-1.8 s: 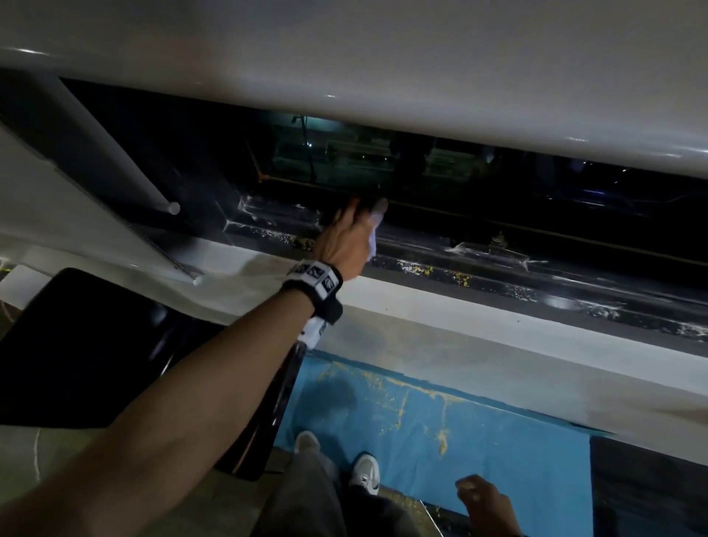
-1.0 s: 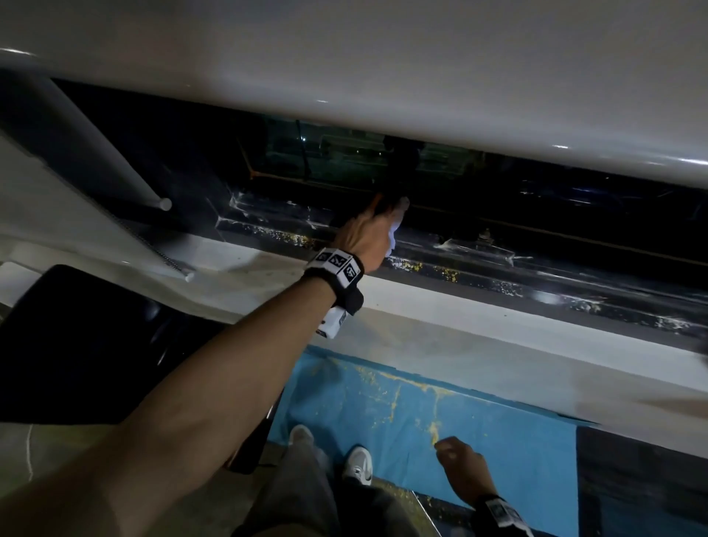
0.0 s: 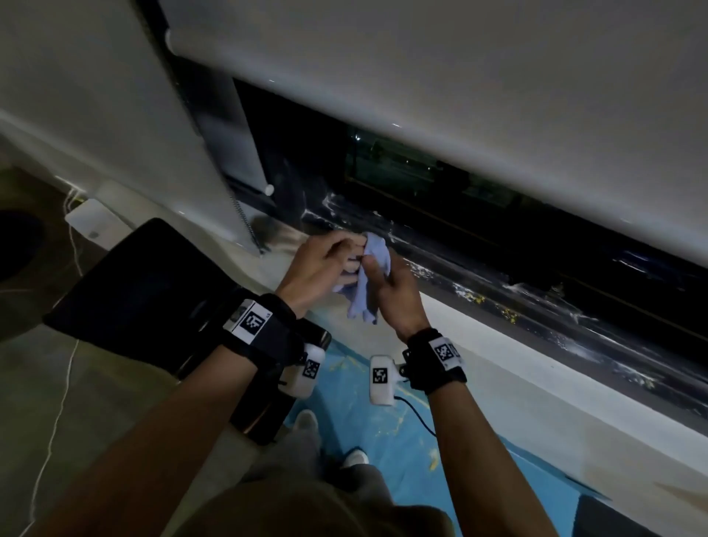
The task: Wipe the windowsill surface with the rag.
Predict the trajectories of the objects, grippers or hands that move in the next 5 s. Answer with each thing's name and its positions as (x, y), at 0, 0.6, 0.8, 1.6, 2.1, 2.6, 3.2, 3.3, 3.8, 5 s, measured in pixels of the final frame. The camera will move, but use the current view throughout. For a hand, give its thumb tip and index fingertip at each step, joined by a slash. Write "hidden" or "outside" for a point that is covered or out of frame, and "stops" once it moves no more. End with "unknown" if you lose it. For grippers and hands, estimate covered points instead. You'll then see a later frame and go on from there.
light purple rag: (368, 275) (394, 217) (400, 217) (393, 215) (402, 216) (396, 212) (388, 218) (367, 199) (400, 217) (394, 219)
left hand: (350, 243)/(364, 245) (298, 206)/(296, 190) (289, 192)/(270, 171) (311, 193)/(314, 169) (301, 154)/(332, 136) (298, 154)/(331, 142) (315, 189)/(338, 172) (318, 208)/(334, 195) (325, 255)/(338, 215) (310, 238)/(308, 199)
right hand: (366, 258)/(361, 259) (340, 197)/(351, 189) (346, 208)/(358, 202) (349, 217)/(349, 213) (355, 212)/(354, 208) (346, 202)/(348, 202) (350, 223)/(342, 208) (370, 204)/(367, 190) (349, 210)/(348, 202) (345, 222)/(338, 206)

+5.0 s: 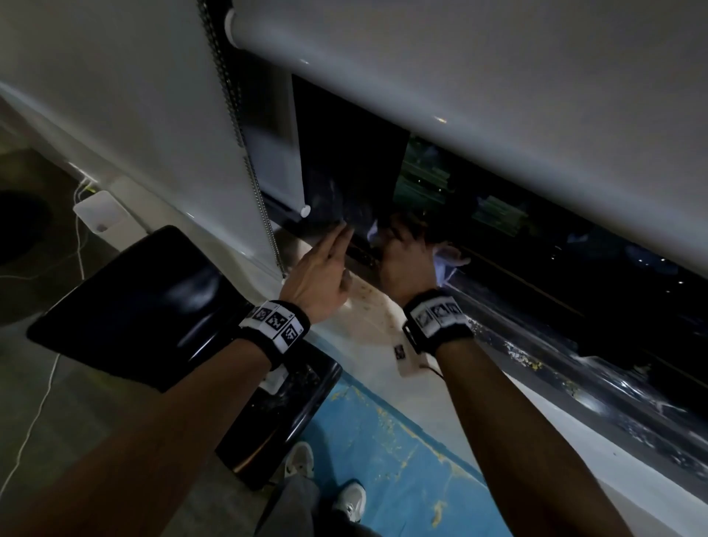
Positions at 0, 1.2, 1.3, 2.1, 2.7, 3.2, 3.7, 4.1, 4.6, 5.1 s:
light purple rag: (442, 260) (427, 241) (450, 253) (464, 269) (481, 279) (470, 273) (460, 267) (523, 305) (540, 307) (525, 300)
left hand: (345, 273)/(348, 228) (365, 293)/(377, 249) (365, 291)/(377, 250) (399, 277)/(405, 234) (416, 265)/(407, 234) (416, 261)/(407, 237) (415, 262)/(406, 238) (431, 263)/(424, 236) (454, 278)/(453, 246) (453, 279)/(453, 246)
right hand: (384, 257)/(377, 238) (390, 263)/(399, 232) (419, 275)/(425, 241) (448, 295)/(433, 270) (463, 302)/(454, 278) (455, 295)/(440, 275) (440, 283)/(428, 266) (499, 327)/(493, 296) (501, 327)/(505, 299) (496, 321)/(498, 285)

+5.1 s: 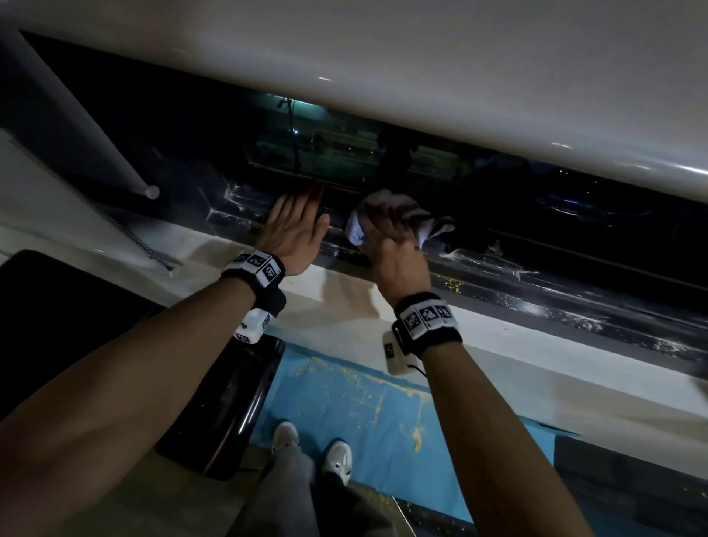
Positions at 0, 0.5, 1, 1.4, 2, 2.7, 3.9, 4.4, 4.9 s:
light purple rag: (392, 217) (424, 240) (424, 243) (427, 249) (452, 273) (441, 258) (477, 274) (493, 274) (533, 266)
left hand: (323, 217)/(317, 186) (375, 232)/(377, 202) (375, 234)/(377, 202) (375, 233)/(377, 202) (377, 232)/(378, 203) (409, 260)/(423, 229) (422, 273)/(430, 231) (428, 276)/(434, 231) (498, 258)/(496, 223)
right hand: (373, 245)/(364, 211) (419, 272)/(413, 230) (425, 284)/(407, 242) (428, 292)/(410, 246) (455, 305)/(435, 274) (440, 289)/(432, 268) (498, 293)/(487, 270) (511, 298)/(503, 280) (547, 292)/(544, 264)

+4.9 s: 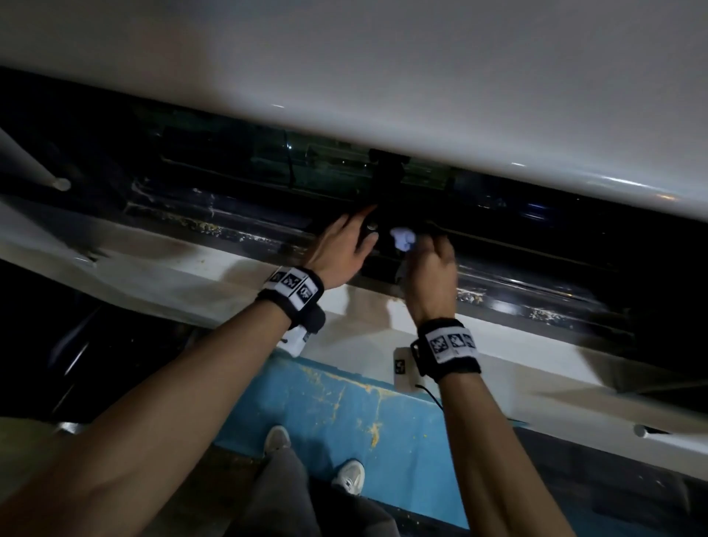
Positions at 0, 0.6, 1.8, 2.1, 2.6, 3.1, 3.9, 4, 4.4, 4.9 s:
light purple rag: (405, 241) (419, 259) (486, 270) (506, 273) (537, 290) (536, 289) (576, 296) (580, 297) (582, 300) (616, 316)
left hand: (370, 234)/(370, 203) (380, 238)/(382, 223) (388, 238)/(389, 220) (456, 265)/(460, 236) (482, 287)/(477, 250) (479, 287)/(476, 251) (481, 287)/(480, 251) (481, 286)/(481, 250) (482, 286)/(481, 251) (496, 305)/(491, 273)
right hand: (417, 264)/(415, 240) (403, 277)/(413, 242) (469, 281)/(477, 252) (476, 285)/(481, 264) (516, 299)/(512, 277) (521, 292)/(522, 289) (575, 291)/(579, 280) (576, 297)/(573, 283) (596, 297)/(592, 289) (605, 331)/(613, 311)

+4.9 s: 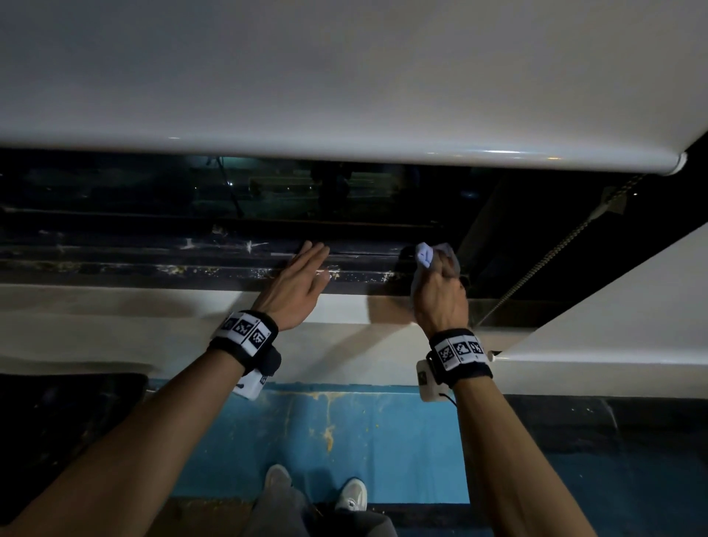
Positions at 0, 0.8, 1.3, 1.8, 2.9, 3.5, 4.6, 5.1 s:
light purple rag: (434, 261) (418, 353) (413, 342) (423, 329) (457, 289) (434, 290) (387, 279) (361, 279)
left hand: (326, 273)/(325, 247) (411, 339)/(408, 342) (424, 290)/(432, 302) (408, 295)/(400, 298) (355, 257)/(354, 238) (344, 267)/(348, 239) stops
right hand: (426, 275)/(434, 258) (456, 321)/(423, 336) (422, 366)/(421, 328) (441, 328)/(433, 322) (448, 293)/(459, 291) (422, 289)/(427, 276) (389, 285)/(388, 273) (369, 291)/(365, 277)

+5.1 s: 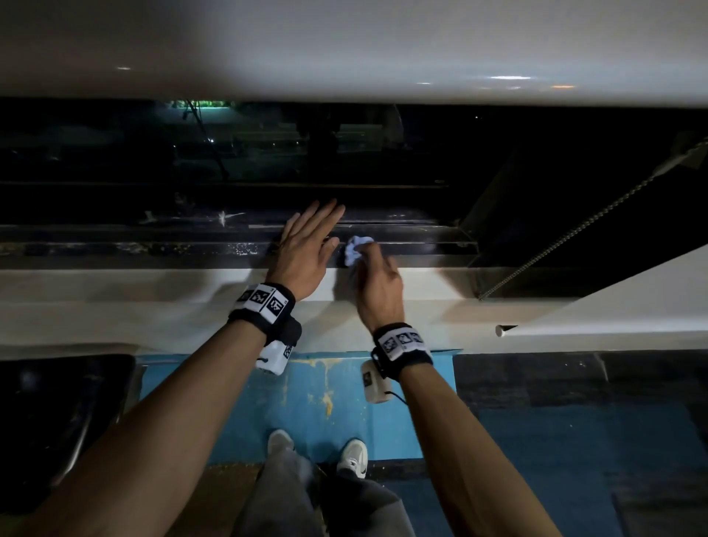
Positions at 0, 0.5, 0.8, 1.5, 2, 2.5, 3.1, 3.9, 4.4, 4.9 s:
light purple rag: (356, 252) (365, 254) (295, 262) (368, 283) (367, 262) (344, 268) (287, 266) (263, 276) (169, 302) hidden
left hand: (331, 236)/(337, 206) (287, 236)/(288, 205) (290, 235)/(292, 202) (364, 275)/(360, 257) (348, 291)/(369, 249) (332, 287)/(340, 255) (281, 272)/(283, 251) (253, 278)/(255, 251) (143, 280)/(140, 267) unknown
right hand: (365, 267)/(360, 251) (370, 264)/(371, 254) (297, 267)/(299, 254) (415, 258)/(409, 260) (412, 249)/(410, 215) (399, 243)/(405, 216) (376, 270)/(383, 237) (418, 451)/(422, 456) (387, 409)/(388, 411) unknown

